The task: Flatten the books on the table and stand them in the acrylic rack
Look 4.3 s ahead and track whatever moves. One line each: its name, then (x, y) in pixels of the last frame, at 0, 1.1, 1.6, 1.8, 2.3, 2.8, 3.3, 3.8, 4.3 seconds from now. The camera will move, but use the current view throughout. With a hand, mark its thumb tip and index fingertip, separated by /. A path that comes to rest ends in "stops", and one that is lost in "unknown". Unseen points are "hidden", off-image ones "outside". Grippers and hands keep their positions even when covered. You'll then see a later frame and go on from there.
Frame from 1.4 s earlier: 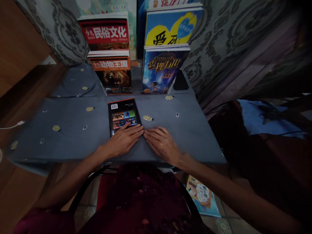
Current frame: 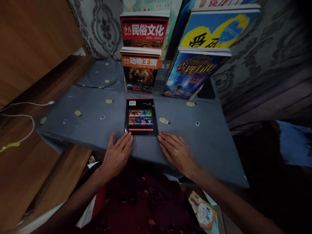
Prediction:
left hand: (129, 146)/(135, 137) (128, 146)/(134, 136) (129, 137)/(132, 129) (129, 128)/(132, 121) (130, 105)/(132, 103) (130, 105)/(132, 102) (131, 106)/(133, 102) (131, 106)/(133, 101) (134, 119)/(138, 111)
right hand: (161, 144)/(154, 137) (148, 151)/(146, 133) (148, 151)/(147, 133) (149, 151)/(147, 134) (150, 151)/(147, 133) (143, 133)/(139, 124) (135, 111)/(137, 101) (140, 109)/(147, 99) (140, 110)/(147, 101)

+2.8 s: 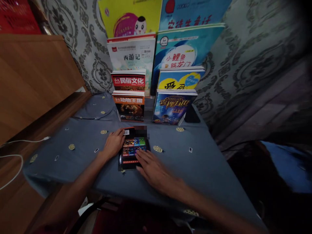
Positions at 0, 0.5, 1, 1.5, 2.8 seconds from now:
black book with colorful pictures on its back cover: (135, 148) (135, 148) (135, 148) (135, 148) (142, 185)
left hand: (124, 135)/(126, 131) (124, 135)/(126, 131) (124, 136)/(126, 131) (127, 150)/(131, 141) (115, 178)/(127, 169)
right hand: (137, 167)/(133, 156) (128, 141)/(130, 131) (133, 138)/(139, 128) (133, 140)/(139, 129) (160, 186)/(149, 173)

